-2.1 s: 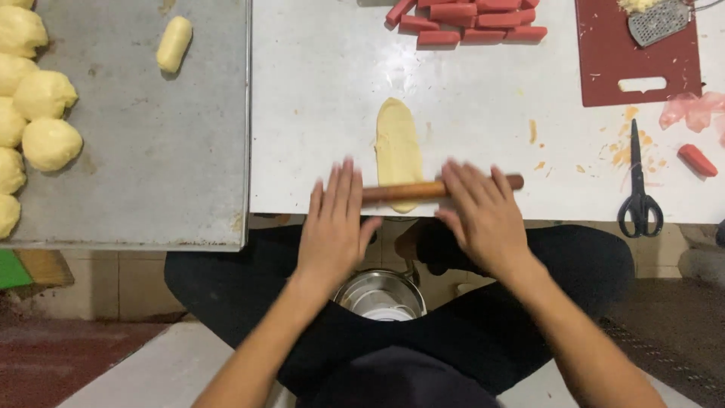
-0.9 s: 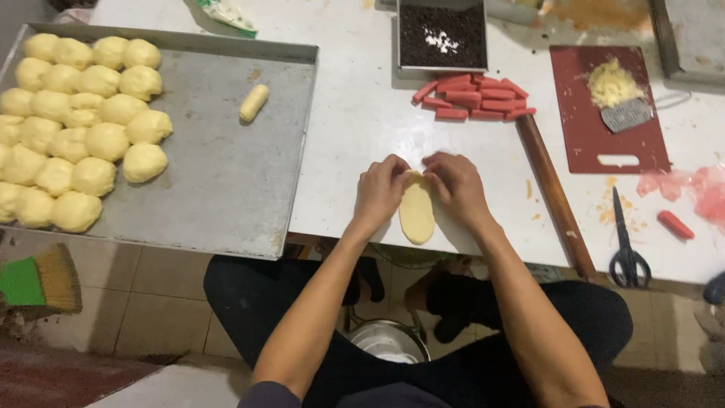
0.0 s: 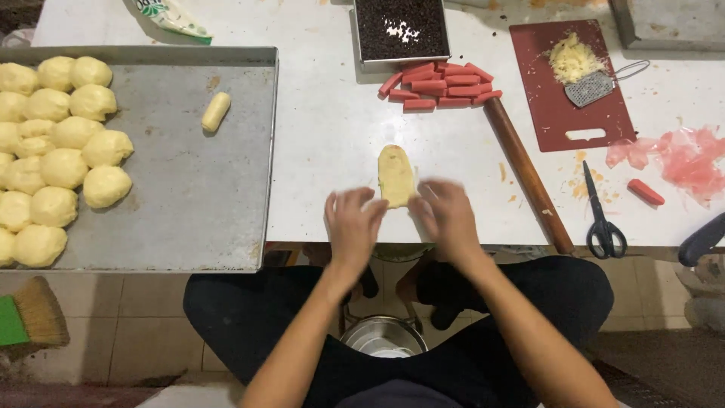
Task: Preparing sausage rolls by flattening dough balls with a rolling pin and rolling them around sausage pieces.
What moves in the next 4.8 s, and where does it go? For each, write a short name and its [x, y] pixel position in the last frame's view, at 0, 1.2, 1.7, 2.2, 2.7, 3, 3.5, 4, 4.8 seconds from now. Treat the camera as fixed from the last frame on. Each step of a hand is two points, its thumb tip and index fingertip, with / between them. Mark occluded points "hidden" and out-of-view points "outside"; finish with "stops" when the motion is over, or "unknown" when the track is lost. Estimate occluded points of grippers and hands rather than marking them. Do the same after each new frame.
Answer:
red sausage piece: [419, 104] [419, 104] [419, 104] [396, 136] [390, 148] [393, 155] hidden hidden hidden
left hand: [382, 209]/[384, 199] [395, 237]/[393, 225] [388, 147]/[381, 147] [375, 139]/[376, 130] [386, 154]/[387, 143] [391, 155]/[387, 147] [399, 183]/[389, 169] [399, 186]/[394, 171] [405, 206]/[400, 186]
right hand: [411, 204]/[411, 193] [411, 237]/[413, 226] [402, 140]/[403, 139] [401, 139]/[405, 128] [400, 145]/[396, 139] [395, 156]/[395, 140] [402, 180]/[394, 168] [404, 179]/[395, 168] [409, 199]/[401, 187]

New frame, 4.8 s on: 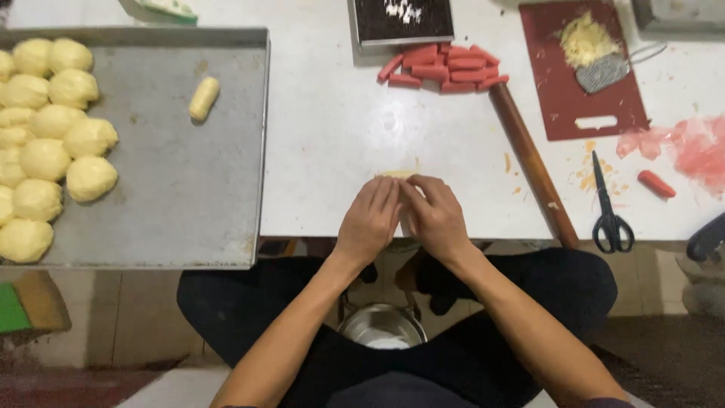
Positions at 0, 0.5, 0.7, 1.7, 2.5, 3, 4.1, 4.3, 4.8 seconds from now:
wooden rolling pin: [534, 164] [534, 164] [534, 164] [534, 164] [534, 164] [534, 164] [534, 164] [534, 164] [506, 160]
piece of yellow dough: [398, 181] [397, 200] [402, 204] hidden [223, 122] stops
left hand: [404, 207]/[399, 186] [404, 233]/[400, 213] [418, 217]/[412, 184] [245, 133]/[243, 137] [327, 183]/[330, 178] [323, 183]/[327, 179] [325, 182]/[322, 168] [329, 184]/[323, 170] [340, 198]/[335, 180]
right hand: [409, 200]/[400, 187] [413, 223]/[403, 219] [465, 197]/[452, 191] [458, 200]/[449, 196] [371, 243]/[372, 235] [352, 268]/[358, 267] [378, 172]/[401, 132] [352, 220]/[356, 171] [491, 172]/[499, 155]

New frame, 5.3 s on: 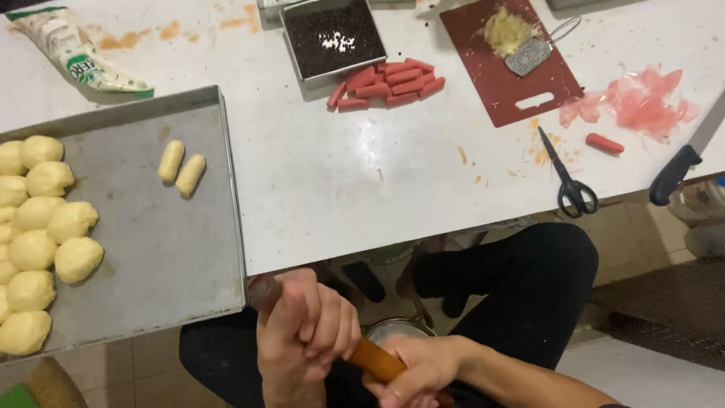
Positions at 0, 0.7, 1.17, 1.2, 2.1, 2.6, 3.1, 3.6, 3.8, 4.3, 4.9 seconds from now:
wooden rolling pin: [360, 352] [318, 319] [227, 257] [229, 255] [351, 290] [461, 173] [474, 152] stops
piece of yellow dough: [78, 260] [78, 260] [78, 260] [78, 260] [78, 260] [78, 260] [72, 256] [240, 225] [350, 205] [342, 195] [360, 190]
left hand: [296, 283]/[307, 329] [240, 248]/[248, 290] [105, 238]/[144, 248] [111, 235]/[147, 242] [328, 238]/[338, 270] [166, 250]/[167, 247] [99, 245]/[54, 255] [267, 226]/[223, 209] [375, 224]/[335, 190] [346, 191]/[340, 184] [355, 191]/[349, 180]
right hand: [379, 401]/[400, 390] [374, 381]/[380, 365] [491, 196]/[489, 186] [492, 187]/[493, 175] [359, 317]/[360, 313] [479, 208]/[472, 186] [431, 202]/[430, 191] [433, 202]/[424, 194] [405, 205]/[404, 189] [364, 175]/[350, 181] [380, 166]/[360, 175]

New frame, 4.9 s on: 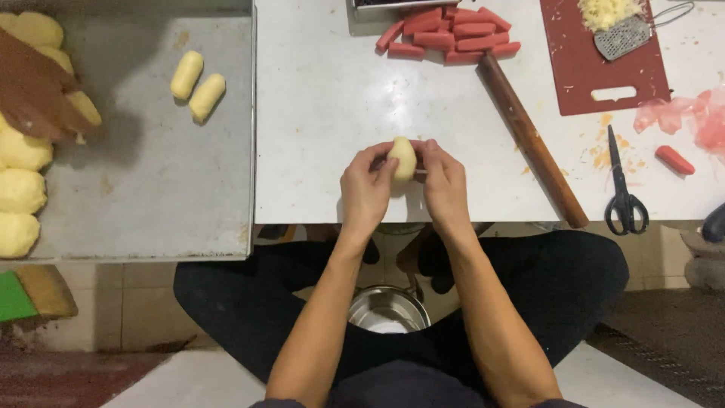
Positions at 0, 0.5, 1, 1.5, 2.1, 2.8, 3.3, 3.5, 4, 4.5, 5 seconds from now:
wooden rolling pin: [531, 139] [533, 144] [528, 146] [518, 158] [409, 160] [405, 108] [407, 103] [418, 150] [435, 206] [405, 166] [533, 159]
piece of yellow dough: [401, 159] [402, 167] [402, 167] [402, 167] [400, 161] [398, 146] [398, 147] [399, 140] [405, 157] [398, 159] [399, 166]
left hand: [395, 159]/[389, 145] [392, 172]/[384, 139] [354, 162]/[344, 135] [365, 172]/[361, 147] [385, 172]/[377, 149] [374, 112]/[354, 86] [368, 121]/[355, 95] [388, 166]/[369, 128] [398, 232]/[382, 197] [376, 154]/[347, 124] [367, 153]/[361, 137]
right hand: [434, 138]/[406, 142] [542, 143]/[558, 130] [588, 126]/[578, 132] [534, 192]/[551, 176] [439, 168]/[434, 147] [417, 118]/[417, 89] [443, 105]/[434, 92] [451, 155]/[445, 132] [438, 216]/[439, 180] [416, 148]/[419, 115] [536, 184]/[545, 160]

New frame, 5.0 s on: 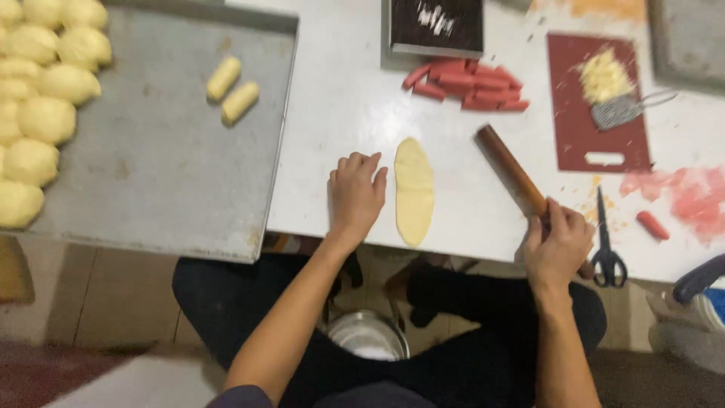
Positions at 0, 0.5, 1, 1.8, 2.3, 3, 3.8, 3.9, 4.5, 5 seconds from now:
piece of yellow dough: [413, 190] [416, 204] [439, 238] [419, 176] [419, 178] [420, 185] stops
red sausage piece: [428, 91] [428, 91] [428, 91] [428, 91] [428, 91] [428, 91] [428, 91] [428, 91] [448, 120] [423, 145]
left hand: [386, 174]/[382, 159] [411, 161]/[404, 152] [433, 234]/[432, 225] [412, 239]/[405, 219] [417, 253]/[420, 235] [415, 242]/[411, 234] [431, 159]/[422, 139] [438, 162]/[416, 133] [397, 146]/[395, 129] [419, 141]/[420, 137]
right hand: [533, 225]/[544, 204] [422, 158]/[426, 150] [454, 233]/[448, 228] [429, 241]/[425, 225] [423, 248]/[419, 220] [426, 250]/[421, 231] [439, 133]/[441, 129] [446, 124]/[445, 115] [437, 120]/[443, 106] [426, 145]/[427, 137]

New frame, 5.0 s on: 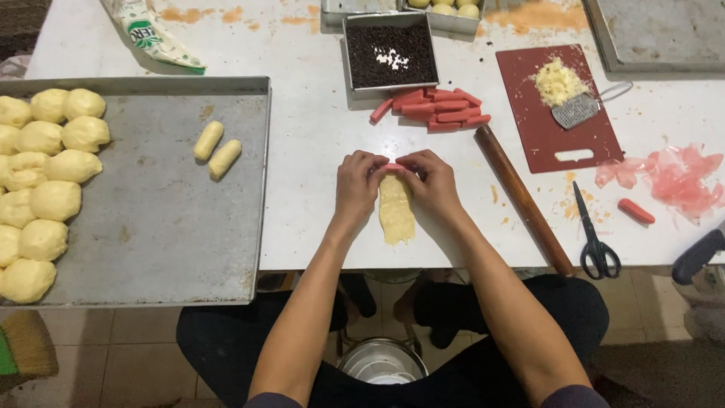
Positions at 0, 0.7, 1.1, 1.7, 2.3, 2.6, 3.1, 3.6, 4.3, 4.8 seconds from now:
piece of yellow dough: [395, 207] [395, 208] [397, 200] [396, 199] [400, 208] [396, 207] [397, 222] [397, 239] [246, 189] [216, 205]
left hand: [388, 165]/[389, 161] [390, 176]/[388, 172] [398, 195]/[393, 178] [403, 222]/[395, 202] [399, 216]/[393, 204] [397, 230]/[393, 211] [398, 242]/[397, 223] [394, 280]/[394, 248] [262, 204]/[245, 177] [241, 212]/[210, 189]
right hand: [395, 168]/[395, 160] [401, 174]/[393, 167] [405, 183]/[398, 169] [402, 215]/[393, 200] [410, 213]/[400, 203] [415, 228]/[401, 214] [415, 236]/[398, 221] [402, 283]/[396, 247] [435, 231]/[437, 220] [437, 233]/[433, 223]

